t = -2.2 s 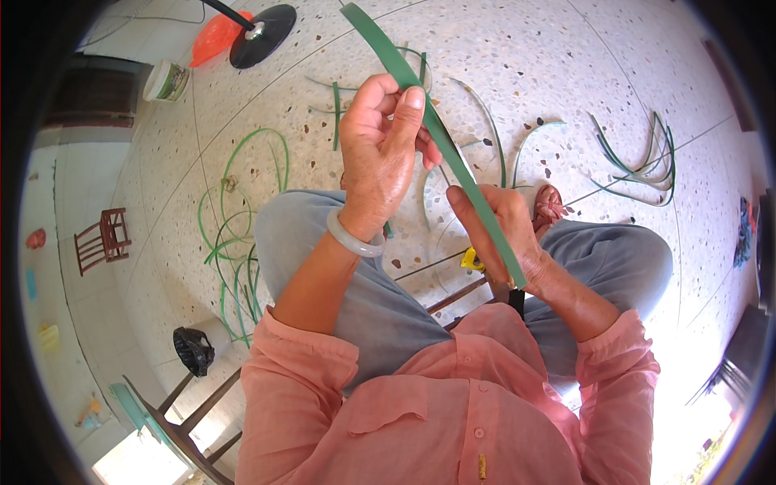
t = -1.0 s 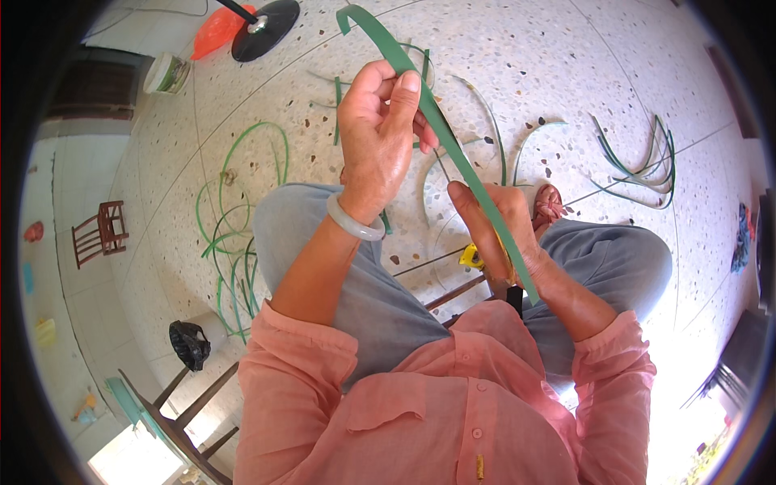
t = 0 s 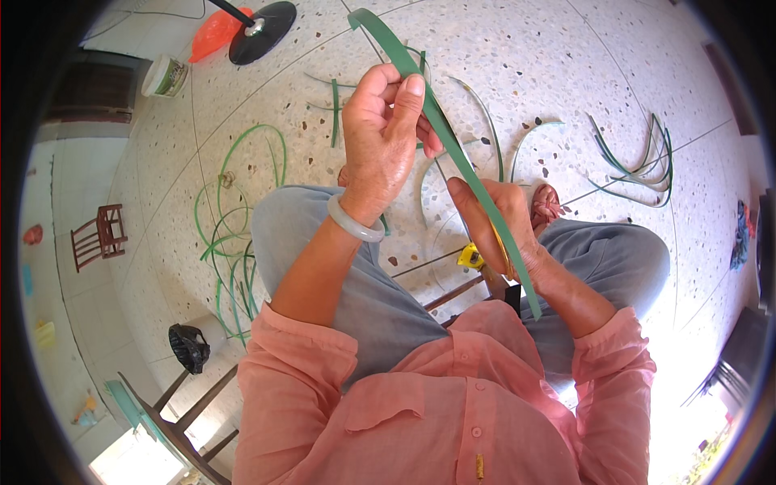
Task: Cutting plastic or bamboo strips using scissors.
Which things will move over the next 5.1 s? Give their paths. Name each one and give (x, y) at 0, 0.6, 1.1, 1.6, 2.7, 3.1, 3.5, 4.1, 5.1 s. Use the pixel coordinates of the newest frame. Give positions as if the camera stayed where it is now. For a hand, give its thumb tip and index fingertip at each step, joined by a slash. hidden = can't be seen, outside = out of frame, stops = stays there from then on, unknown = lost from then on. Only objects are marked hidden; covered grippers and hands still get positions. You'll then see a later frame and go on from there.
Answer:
long green plastic strip: (438, 119) (448, 131) (444, 131) (444, 132) (456, 148) (456, 150) (455, 152) (465, 159) (476, 164)
gold-handled scissors: (481, 196) (481, 194) (481, 195) (480, 191) (482, 195) (479, 194) (479, 195) (481, 172) (483, 190)
right hand: (451, 189)/(470, 218) (450, 185)/(472, 213) (448, 186)/(470, 216) (449, 187)/(471, 214) (450, 185)/(473, 204) (443, 179)/(464, 209) (441, 180)/(463, 210) (445, 162)/(482, 197) (454, 182)/(483, 218)

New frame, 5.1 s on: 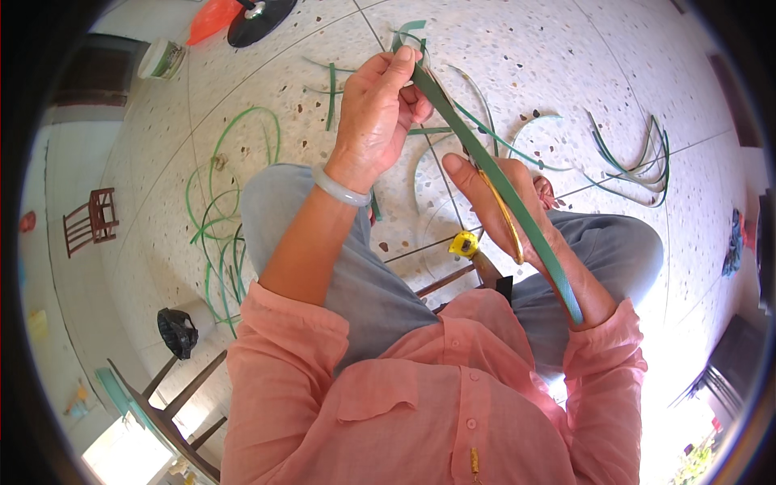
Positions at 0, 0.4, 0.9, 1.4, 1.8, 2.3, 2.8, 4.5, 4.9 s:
long green plastic strip: (474, 145) (464, 136) (451, 139) (457, 146) (450, 144) (448, 143) (449, 146) (459, 153) (458, 147)
left hand: (413, 54)/(421, 69) (424, 52)/(425, 56) (403, 49)/(410, 57) (433, 61)/(428, 61) (422, 58)/(421, 61) (422, 59)/(421, 63) (417, 52)/(417, 54) (431, 69)/(436, 65) (420, 53)/(425, 61)
right hand: (450, 163)/(478, 202) (451, 176)/(479, 209) (456, 178)/(486, 202) (443, 174)/(471, 211) (435, 174)/(466, 209) (441, 174)/(461, 204) (436, 176)/(465, 206) (440, 169)/(466, 203) (440, 167)/(464, 202)

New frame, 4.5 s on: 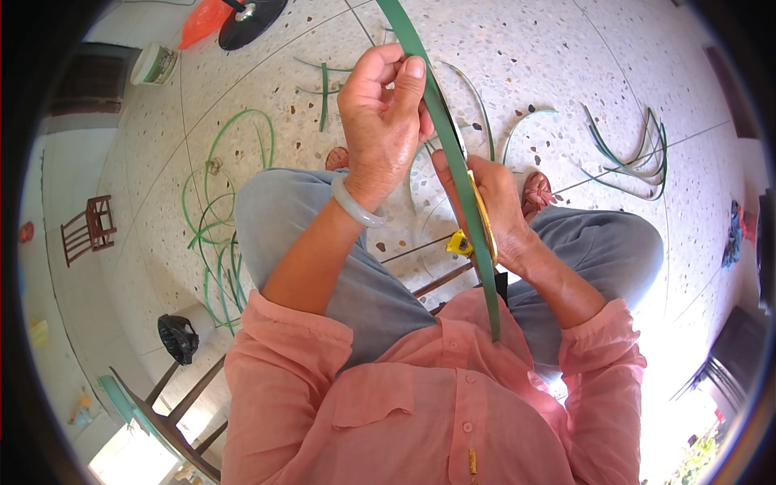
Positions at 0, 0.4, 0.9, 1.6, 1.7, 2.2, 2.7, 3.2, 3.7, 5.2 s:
long green plastic strip: (451, 148) (450, 142) (459, 144) (445, 140) (447, 141) (443, 138) (441, 135) (435, 124) (418, 126) (448, 141)
gold-handled scissors: (470, 173) (471, 171) (472, 155) (461, 152) (462, 149) (452, 126) (451, 123) (439, 98) (424, 96) (427, 80)
left hand: (420, 63)/(426, 59) (409, 47)/(414, 55) (424, 47)/(423, 45) (385, 18)/(394, 25) (395, 20)/(399, 24) (396, 21)/(398, 20) (388, 14)/(392, 20) outside outside (372, 7)/(376, 11)
right hand: (433, 164)/(460, 199) (433, 163)/(459, 197) (431, 140)/(457, 178) (420, 138)/(449, 180) (420, 132)/(448, 172) (412, 112)/(443, 153) (408, 108)/(437, 150) (391, 83)/(430, 129) (381, 86)/(417, 125) (399, 93)/(427, 113)

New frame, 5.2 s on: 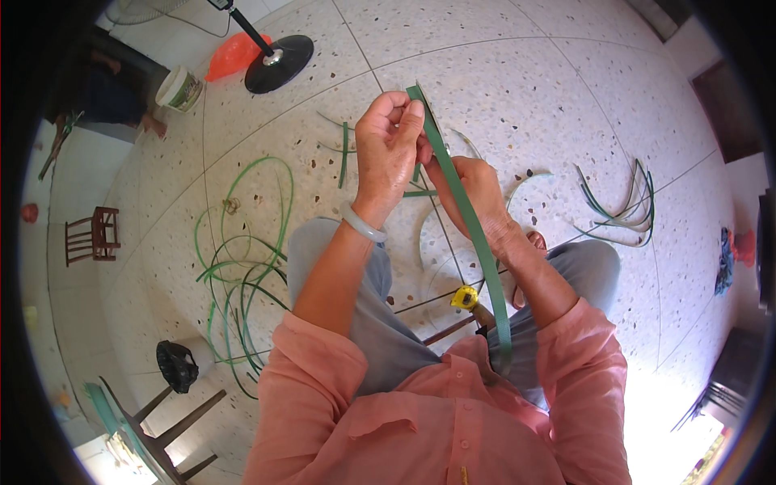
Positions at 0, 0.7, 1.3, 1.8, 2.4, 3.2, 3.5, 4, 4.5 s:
long green plastic strip: (469, 216) (466, 226) (448, 244) (464, 220) (442, 297) (404, 348) (416, 338) (429, 333) (433, 363)
gold-handled scissors: (451, 161) (452, 166) (459, 170) (510, 230) (526, 312) (500, 362) (507, 357) (515, 350) (494, 381)
left hand: (417, 99)/(419, 101) (422, 107)/(425, 111) (425, 115)/(428, 122) (346, 103)/(356, 113) (364, 233)/(383, 247) (378, 339)/(390, 326) (384, 324)/(393, 304) (435, 347)/(438, 333) (427, 362)/(429, 347)
right hand: (429, 172)/(449, 189) (437, 169)/(449, 183) (444, 168)/(453, 193) (495, 240)/(474, 266) (494, 338)/(493, 342) (468, 385)/(470, 386) (476, 379)/(476, 382) (483, 367)/(480, 375) (471, 395)/(470, 395)

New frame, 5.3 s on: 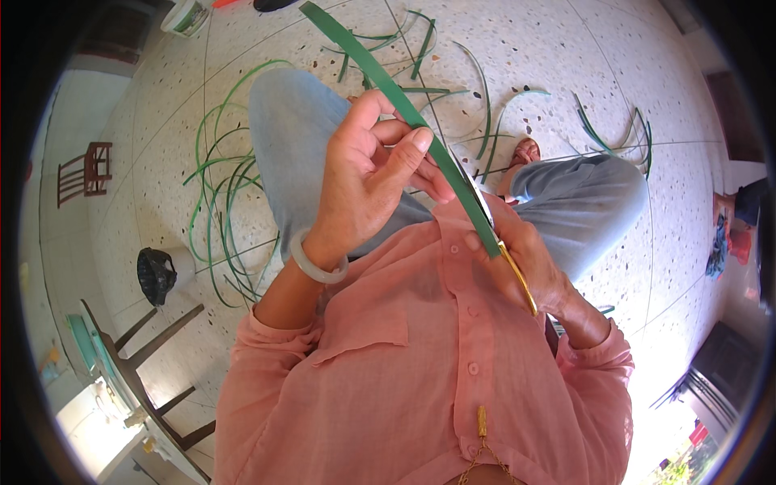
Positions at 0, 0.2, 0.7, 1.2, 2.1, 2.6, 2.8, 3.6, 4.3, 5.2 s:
long green plastic strip: (410, 114) (401, 96) (401, 94) (412, 96) (424, 104) (429, 112) (413, 110) (439, 118) (412, 97) (414, 93)
gold-handled scissors: (495, 233) (497, 239) (497, 239) (498, 238) (494, 240) (494, 233) (515, 203) (523, 181) (509, 239) (508, 239)
left hand: (430, 129)/(419, 118) (434, 136)/(419, 125) (437, 139)/(430, 124) (443, 141)/(435, 139) (451, 151)/(444, 148) (446, 140)/(440, 136) (432, 126)/(432, 116) (465, 157)/(467, 145) (446, 134)/(444, 124) (462, 163)/(441, 124)
right hand: (471, 232)/(473, 232) (478, 236)/(478, 239) (471, 239)/(476, 243) (470, 239)/(471, 232) (467, 238)/(457, 204) (466, 226)/(466, 220) (488, 204)/(486, 225) (493, 183)/(485, 209) (495, 253)/(499, 267) (493, 250)/(506, 275)

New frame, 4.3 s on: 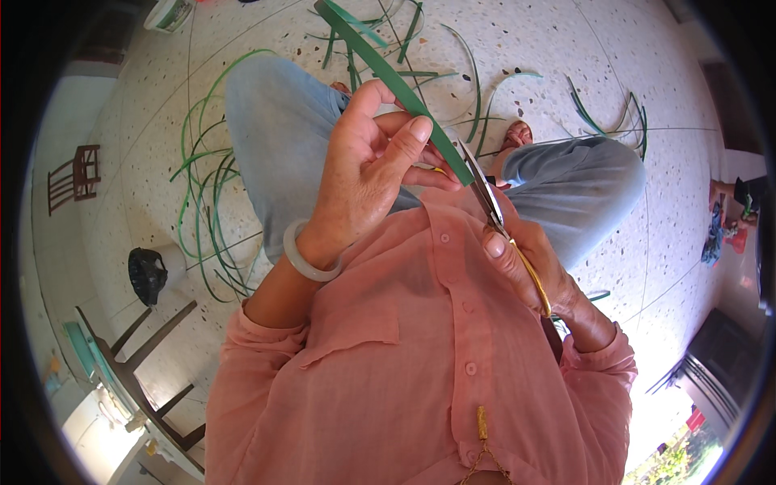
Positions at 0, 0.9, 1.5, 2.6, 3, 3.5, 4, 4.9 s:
long green plastic strip: (390, 78) (393, 73) (391, 71) (401, 73) (401, 73) (410, 78) (410, 80) (419, 85)
left hand: (428, 116)/(426, 105) (447, 147)/(423, 105) (445, 145)/(423, 105) (455, 152)/(436, 111) (454, 151)/(435, 111) (462, 157)/(442, 118) (461, 163)/(438, 114) (453, 136)/(443, 114)
right hand: (485, 244)/(491, 257) (483, 241)/(499, 265) (477, 239)/(496, 261) (473, 242)/(472, 184) (475, 234)/(487, 239) (476, 234)/(469, 190) (472, 234)/(462, 182) (469, 236)/(462, 183)

